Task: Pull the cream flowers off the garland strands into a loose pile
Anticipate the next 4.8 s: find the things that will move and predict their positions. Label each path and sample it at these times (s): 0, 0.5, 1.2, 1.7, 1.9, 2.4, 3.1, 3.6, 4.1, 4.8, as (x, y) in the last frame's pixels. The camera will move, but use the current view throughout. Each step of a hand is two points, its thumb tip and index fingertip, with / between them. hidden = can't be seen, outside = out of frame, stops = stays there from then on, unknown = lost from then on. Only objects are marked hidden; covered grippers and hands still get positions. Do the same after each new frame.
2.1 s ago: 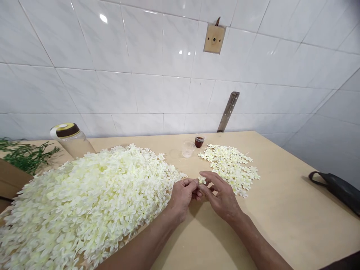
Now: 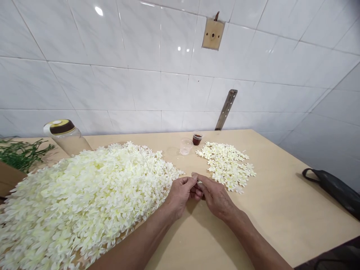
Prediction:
small cream flower: (199, 182) (198, 178) (197, 182) (198, 180) (200, 180) (198, 180) (198, 182) (200, 179) (205, 176) (199, 180)
left hand: (199, 175)/(202, 187) (196, 176)/(196, 183) (197, 174)/(196, 184) (197, 173)/(198, 184) (199, 175)/(198, 185) (199, 180)/(200, 186) (199, 176)/(201, 188) (200, 178)/(201, 181) (201, 180)/(200, 185) (201, 178)/(202, 187)
right hand: (201, 185)/(193, 179) (201, 182)/(199, 175) (200, 183)/(196, 184) (199, 184)/(199, 180) (199, 184)/(199, 177) (201, 182)/(197, 178) (203, 181)/(199, 186) (199, 183)/(196, 174) (207, 178)/(203, 185) (202, 187)/(197, 167)

